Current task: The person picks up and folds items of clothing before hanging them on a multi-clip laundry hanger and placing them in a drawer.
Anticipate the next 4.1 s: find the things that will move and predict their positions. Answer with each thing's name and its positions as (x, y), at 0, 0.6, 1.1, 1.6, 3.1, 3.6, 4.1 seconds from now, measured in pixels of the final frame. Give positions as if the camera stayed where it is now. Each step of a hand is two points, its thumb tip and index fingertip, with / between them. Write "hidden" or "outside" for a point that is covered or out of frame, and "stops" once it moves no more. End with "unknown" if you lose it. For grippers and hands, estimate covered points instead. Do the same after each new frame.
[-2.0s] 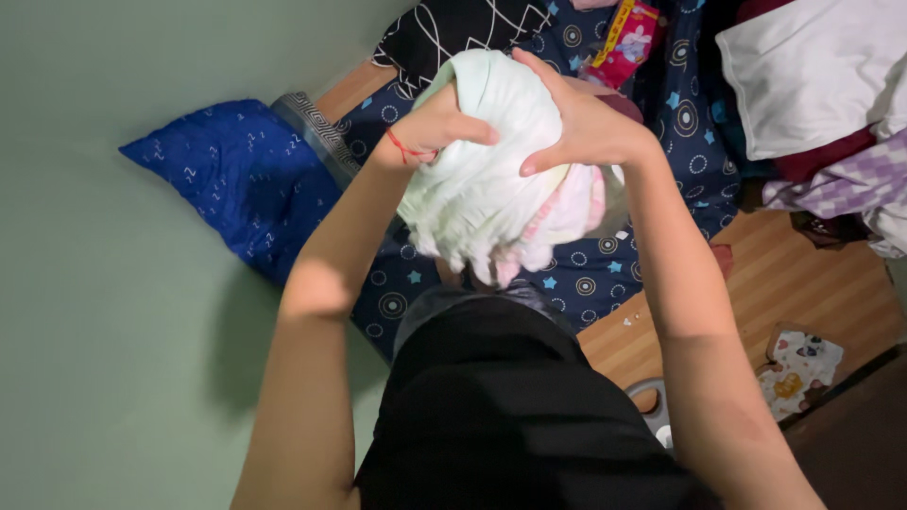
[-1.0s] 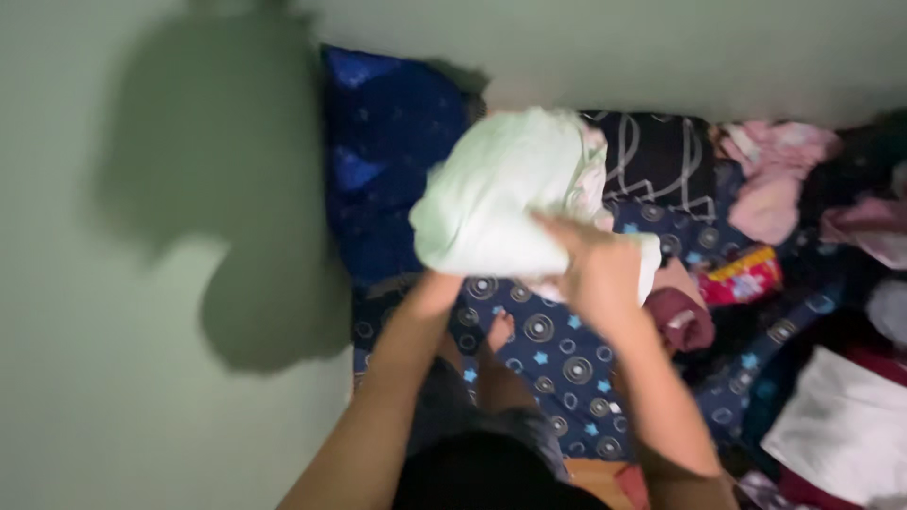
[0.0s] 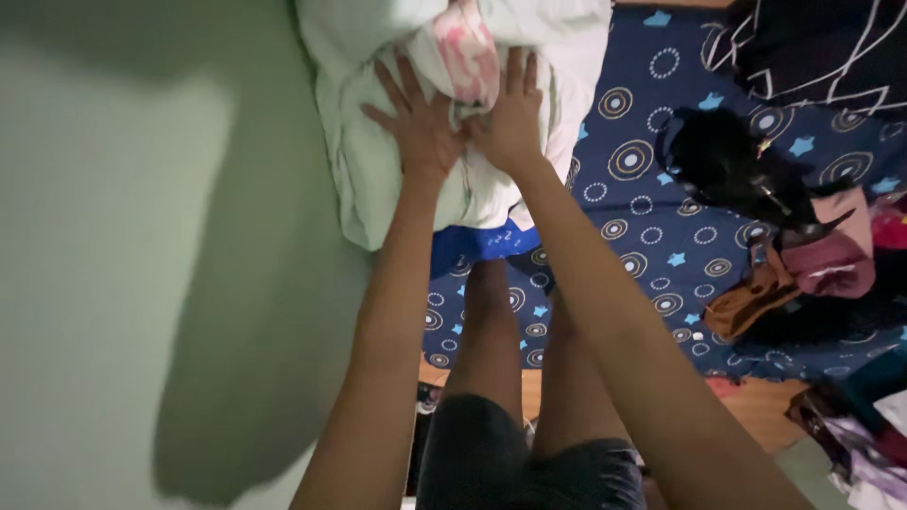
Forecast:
pale green and pink blanket: (453, 106) (580, 68) stops
black pillow with white lines: (808, 54) (808, 54) (808, 54) (856, 49) (655, 272) (426, 147) (430, 121)
left hand: (474, 122)/(447, 70) (678, 153)/(675, 91) (821, 80)/(797, 24) (800, 85)/(763, 94) (529, 349)/(527, 302) (458, 214)/(404, 142) (450, 160)/(405, 86)
right hand: (466, 123)/(496, 53) (710, 160)/(784, 131) (866, 111)/(843, 128) (862, 84)/(835, 81) (753, 254)/(743, 246) (441, 225)/(463, 140) (440, 161)/(448, 74)

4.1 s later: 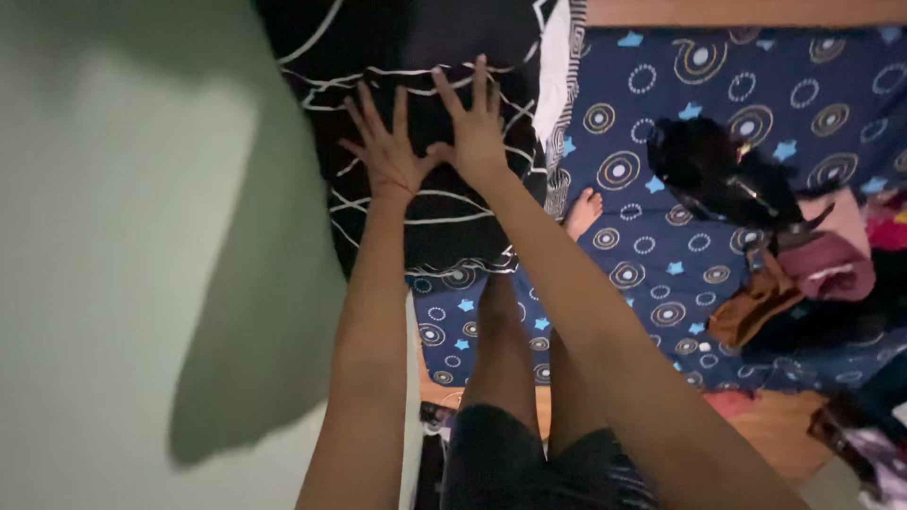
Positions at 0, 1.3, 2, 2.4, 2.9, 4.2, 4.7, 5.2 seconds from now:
black pillow with white lines: (422, 113) (395, 153) stops
small black handbag: (723, 177) (723, 177) (717, 181) (689, 150) (598, 136) (587, 97) stops
left hand: (445, 154)/(399, 85) (756, 228)/(812, 173) (676, 175)/(692, 152) (685, 100)/(689, 96) (607, 86)/(634, 65) outside outside outside
right hand: (435, 154)/(437, 69) (801, 256)/(833, 264) (769, 215)/(764, 221) (727, 209)/(731, 207) (600, 183)/(620, 179) outside outside outside

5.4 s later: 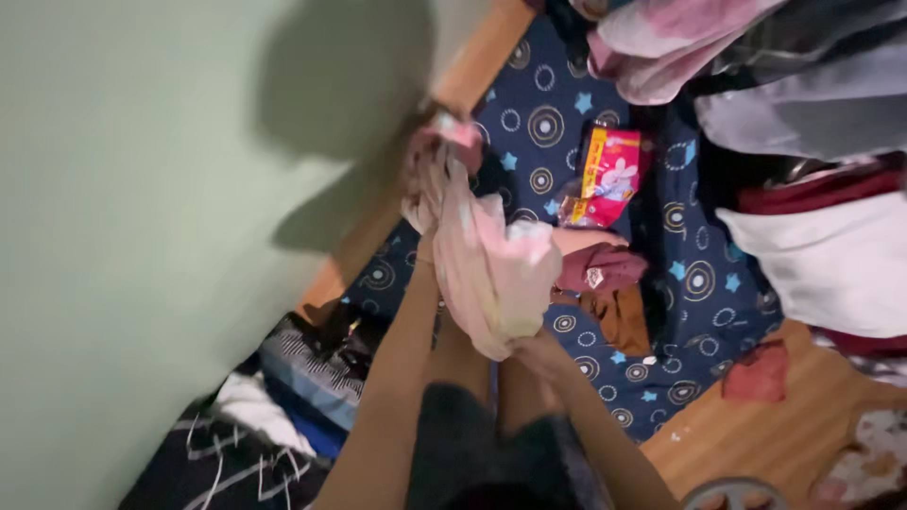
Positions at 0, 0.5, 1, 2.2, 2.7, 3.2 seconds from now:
pink patterned sheet: (482, 248) (449, 394) outside outside outside outside
left hand: (470, 203)/(468, 183) (453, 378)/(441, 353) outside outside outside outside
right hand: (510, 337)/(507, 316) (532, 383)/(521, 364) outside outside outside outside

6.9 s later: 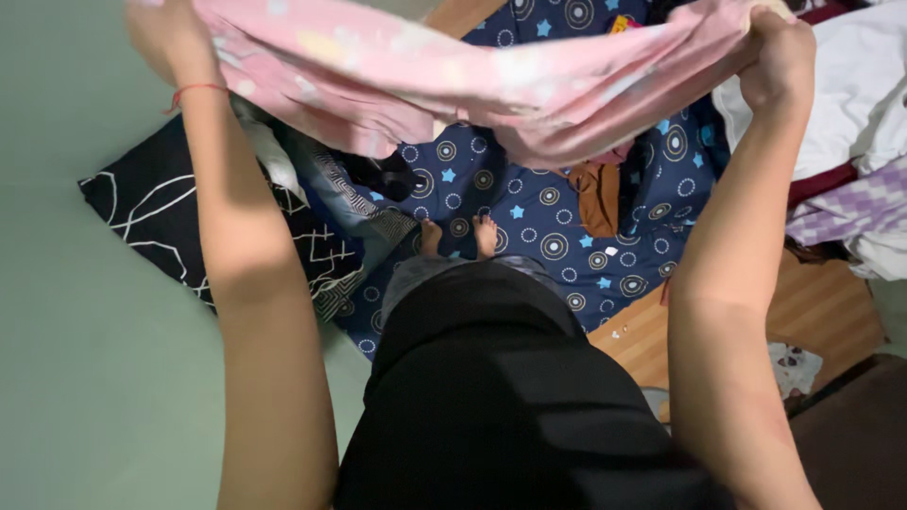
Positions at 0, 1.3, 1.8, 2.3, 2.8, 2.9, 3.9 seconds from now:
pink patterned sheet: (475, 82) (485, 94) (518, 60) (544, 68) (579, 82) (583, 77) (477, 103)
left hand: outside outside (468, 88)/(468, 92) (288, 78)/(297, 82) (547, 80)/(538, 64) (536, 119)/(526, 115) (332, 90)/(333, 82)

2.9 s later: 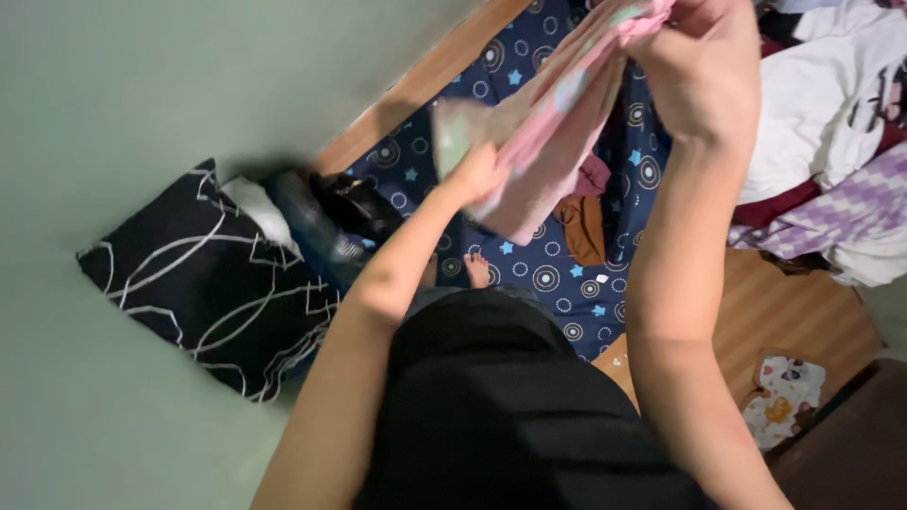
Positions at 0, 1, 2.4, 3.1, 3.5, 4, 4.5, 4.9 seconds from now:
pink patterned sheet: (546, 135) (454, 159) (472, 87) (470, 69) (469, 84) (492, 43) outside outside
left hand: (510, 168)/(501, 165) (319, 157)/(319, 149) outside outside outside outside outside outside
right hand: (623, 44)/(631, 19) (605, 84)/(599, 92) outside outside outside outside outside outside

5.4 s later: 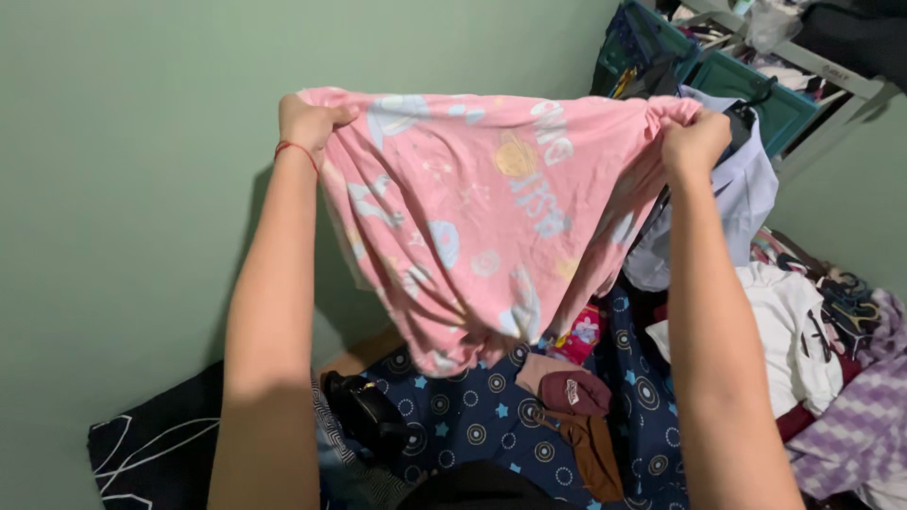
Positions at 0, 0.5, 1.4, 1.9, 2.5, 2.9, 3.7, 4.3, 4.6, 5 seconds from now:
pink patterned sheet: (489, 220) (508, 171) (506, 239) (538, 207) (463, 331) (502, 308) (429, 338) (293, 385) (183, 434) (164, 442)
left hand: (354, 108)/(338, 98) (329, 97)/(332, 88) (509, 179)/(506, 139) (512, 128)/(517, 127) (464, 216)/(464, 188) (477, 286)/(480, 244) (396, 352)/(371, 311) (285, 422)/(276, 403) (179, 473)/(179, 471) (171, 475)/(120, 473)
right hand: (667, 118)/(676, 121) (709, 132)/(719, 117) (573, 102)/(586, 94) (641, 120)/(618, 113) (565, 206)/(552, 201) (530, 233)/(523, 227) (434, 300)/(415, 280) (270, 343)/(249, 348) (124, 388)/(105, 384) (178, 465)/(175, 425)

